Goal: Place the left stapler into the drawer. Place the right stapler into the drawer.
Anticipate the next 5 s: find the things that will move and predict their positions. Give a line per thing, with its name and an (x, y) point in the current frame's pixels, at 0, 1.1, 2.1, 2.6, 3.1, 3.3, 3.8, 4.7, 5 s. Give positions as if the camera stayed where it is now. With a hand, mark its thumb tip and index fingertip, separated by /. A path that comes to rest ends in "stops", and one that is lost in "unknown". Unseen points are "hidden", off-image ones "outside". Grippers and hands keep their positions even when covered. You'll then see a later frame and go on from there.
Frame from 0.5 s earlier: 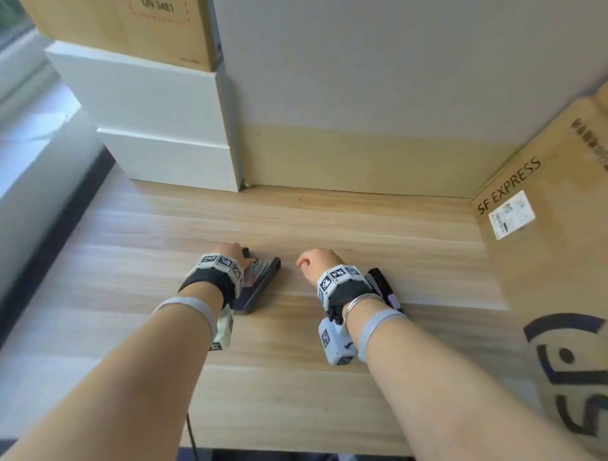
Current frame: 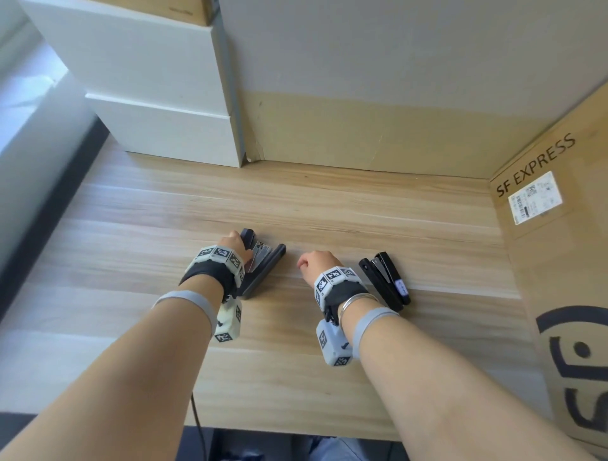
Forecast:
large dark gray stapler: (258, 264) (163, 323) outside (104, 451) (115, 444) (108, 447) outside stops
left hand: (248, 253)/(233, 245) (163, 310)/(139, 294) outside outside/(89, 457) (123, 459)/(98, 449) (122, 451)/(95, 443) (93, 419)/(82, 426) (285, 285)/(280, 286) (284, 288)/(281, 289)
right hand: (308, 264)/(295, 268) (249, 298)/(244, 294) (172, 338)/(169, 306) (169, 345)/(170, 310) (170, 345)/(171, 310) (169, 346)/(171, 310) (180, 348)/(172, 317) (380, 290)/(385, 262) (374, 298)/(393, 272)

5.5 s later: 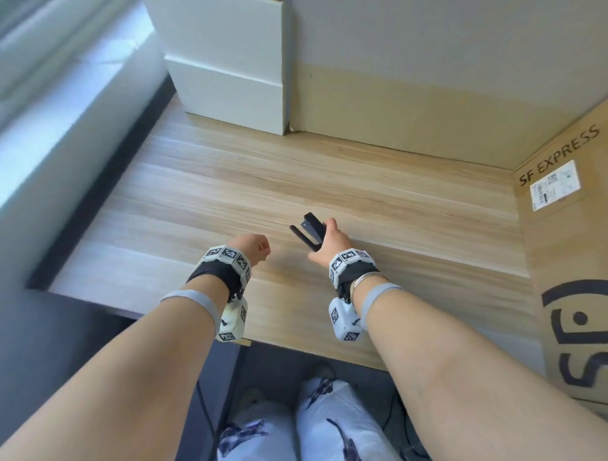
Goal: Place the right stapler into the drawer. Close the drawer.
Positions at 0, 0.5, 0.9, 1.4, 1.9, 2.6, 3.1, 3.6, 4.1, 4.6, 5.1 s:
small black stapler: (311, 233) (172, 280) (96, 340) (123, 376) (171, 369) (190, 364) (185, 374) (185, 374) (185, 374) hidden hidden
gray drawer with wooden front: (201, 394) (201, 394) (201, 394) (201, 394) (201, 394) (201, 394) (201, 394) (187, 389) (192, 362) (200, 342) (197, 322)
left hand: (265, 250)/(264, 253) (171, 292)/(176, 285) (120, 326)/(119, 321) (139, 375)/(125, 361) (177, 380)/(172, 361) (194, 378)/(182, 367) outside outside (138, 446)/(131, 453) (172, 353)/(158, 361) (188, 326)/(174, 327)
right hand: (310, 255)/(322, 229) (177, 308)/(181, 254) (123, 336)/(106, 313) (205, 270)/(199, 244) (211, 268)/(206, 242) (211, 269)/(206, 243) (212, 269)/(206, 243) (214, 269)/(207, 243) (212, 269)/(206, 243) stops

